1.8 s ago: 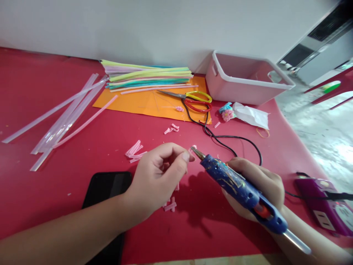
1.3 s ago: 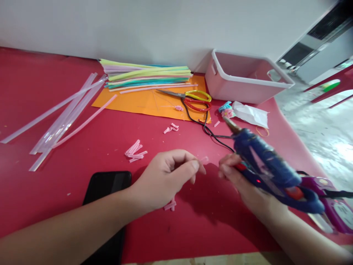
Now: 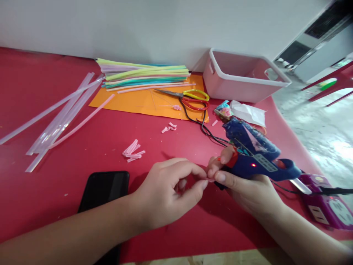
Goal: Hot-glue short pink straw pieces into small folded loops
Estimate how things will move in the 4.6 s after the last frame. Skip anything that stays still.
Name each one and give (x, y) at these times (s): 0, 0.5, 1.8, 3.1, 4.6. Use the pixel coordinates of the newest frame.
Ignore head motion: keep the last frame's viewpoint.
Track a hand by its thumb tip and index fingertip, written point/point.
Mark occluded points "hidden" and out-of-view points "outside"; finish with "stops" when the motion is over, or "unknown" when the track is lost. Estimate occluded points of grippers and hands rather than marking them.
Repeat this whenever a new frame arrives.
blue hot glue gun: (255, 151) (248, 149) (256, 164) (257, 179) (253, 192)
short pink straw piece: (210, 180) (212, 184) (196, 153) (193, 148) (196, 150)
left hand: (204, 183)/(204, 182) (205, 185)/(209, 189) (194, 159)/(191, 161) (190, 152)/(188, 156) (195, 155)/(191, 161)
right hand: (215, 173)/(223, 164) (217, 175)/(220, 165) (220, 168)/(222, 171) (235, 175)/(236, 174) (230, 175)/(233, 175)

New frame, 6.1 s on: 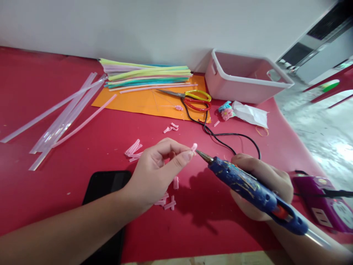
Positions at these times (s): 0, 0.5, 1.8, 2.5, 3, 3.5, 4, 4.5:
blue hot glue gun: (255, 193) (249, 190) (212, 159) (210, 168) (210, 168) (210, 168) (210, 168) (205, 170)
short pink straw piece: (194, 148) (196, 148) (200, 154) (222, 196) (218, 201) (219, 202) (219, 198) (188, 140)
left hand: (193, 153)/(189, 161) (194, 154)/(190, 164) (196, 159)/(193, 167) (204, 187)/(216, 199) (204, 191)/(215, 204) (205, 192)/(214, 205) (209, 191)/(216, 202) (187, 146)/(185, 151)
right hand: (230, 177)/(234, 176) (230, 180)/(229, 175) (222, 170)/(215, 156) (216, 212)/(218, 194) (220, 206)/(221, 206) (222, 203)/(223, 203) (222, 193)/(221, 201) (228, 174)/(207, 159)

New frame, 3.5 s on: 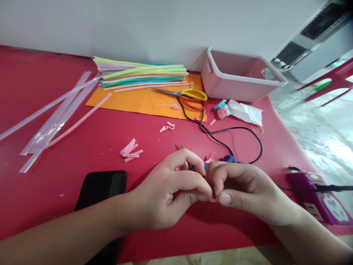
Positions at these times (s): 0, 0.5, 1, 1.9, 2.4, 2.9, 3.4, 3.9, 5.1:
blue hot glue gun: (205, 166) (205, 166) (201, 169) (229, 182) (234, 181) (235, 187) (238, 184) (242, 188) (264, 156)
short pink straw piece: (213, 199) (213, 196) (183, 139) (185, 148) (189, 148) (191, 147) (190, 152) (190, 154) (204, 169)
left hand: (200, 190)/(208, 203) (203, 189)/(210, 200) (182, 144)/(180, 150) (188, 151)/(180, 159) (190, 152)/(184, 156) (187, 152)/(184, 158) (184, 153)/(186, 158) (186, 154)/(186, 160) (195, 170)/(199, 175)
right hand: (216, 201)/(217, 201) (216, 191)/(216, 199) (224, 171)/(203, 158) (221, 181)/(218, 169) (221, 176)/(221, 166) (223, 182)/(220, 170) (223, 177)/(224, 168) (226, 178)/(226, 171) (220, 161)/(224, 162)

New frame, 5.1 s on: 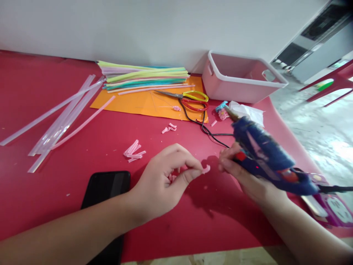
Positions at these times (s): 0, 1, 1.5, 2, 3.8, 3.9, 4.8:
blue hot glue gun: (266, 156) (264, 162) (272, 188) (255, 180) hidden (251, 151) (240, 152)
short pink straw piece: (206, 169) (208, 180) (207, 190) (193, 151) (189, 147) (184, 135) (168, 128)
left hand: (198, 170)/(202, 175) (199, 170)/(197, 174) (205, 183)/(201, 202) (190, 155)/(193, 165) (187, 151)/(188, 162) (182, 140)/(183, 151) (166, 128)/(165, 130)
right hand: (222, 162)/(226, 163) (214, 172)/(219, 174) (212, 185)/(220, 181) (220, 172)/(226, 170) unknown

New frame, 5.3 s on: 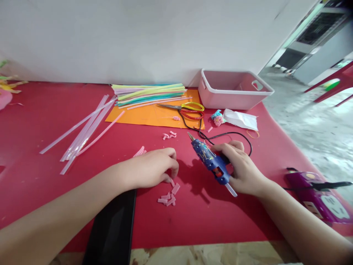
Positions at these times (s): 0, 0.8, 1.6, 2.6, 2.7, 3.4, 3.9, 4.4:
blue hot glue gun: (211, 160) (197, 164) stops
short pink straw piece: (173, 183) (199, 173) (198, 174) (195, 172) (195, 172) (194, 173) (194, 174) (196, 169)
left hand: (169, 177)/(172, 182) (195, 176)/(193, 179) (196, 178)/(193, 185) (194, 177)/(188, 187) (195, 178)/(188, 187) (193, 180)/(187, 188) (194, 182)/(186, 189) (195, 173)/(190, 184)
right hand: (217, 167)/(211, 157) (201, 175)/(200, 173) (200, 172)/(201, 173) (198, 172)/(200, 173) (199, 172)/(201, 175) (199, 173)/(199, 173) (198, 173)/(199, 175) (199, 170)/(200, 168)

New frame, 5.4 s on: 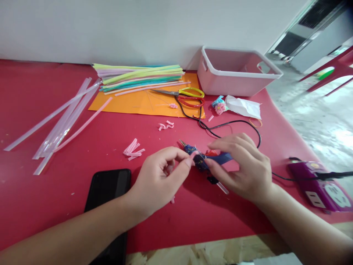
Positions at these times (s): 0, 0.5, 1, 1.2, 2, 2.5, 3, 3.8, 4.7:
blue hot glue gun: (202, 162) (204, 165) (229, 167) (233, 166) (232, 166) (232, 168) (232, 168) (231, 172) (234, 174)
short pink straw piece: (194, 155) (169, 127) (177, 139) (178, 139) (180, 141) (180, 140) (180, 140) (181, 139) (183, 138)
left hand: (189, 158)/(189, 169) (165, 135)/(167, 143) (172, 146)/(170, 156) (173, 146)/(172, 156) (175, 148)/(174, 159) (174, 146)/(175, 155) (175, 147)/(175, 156) (175, 145)/(177, 154) (178, 145)/(182, 152)
right hand: (210, 158)/(211, 150) (226, 166)/(205, 157) (217, 168)/(215, 157) (221, 165)/(220, 158) (222, 168)/(220, 160) (220, 169)/(219, 158) (221, 168)/(221, 161) (219, 169)/(219, 163) (223, 168)/(219, 162)

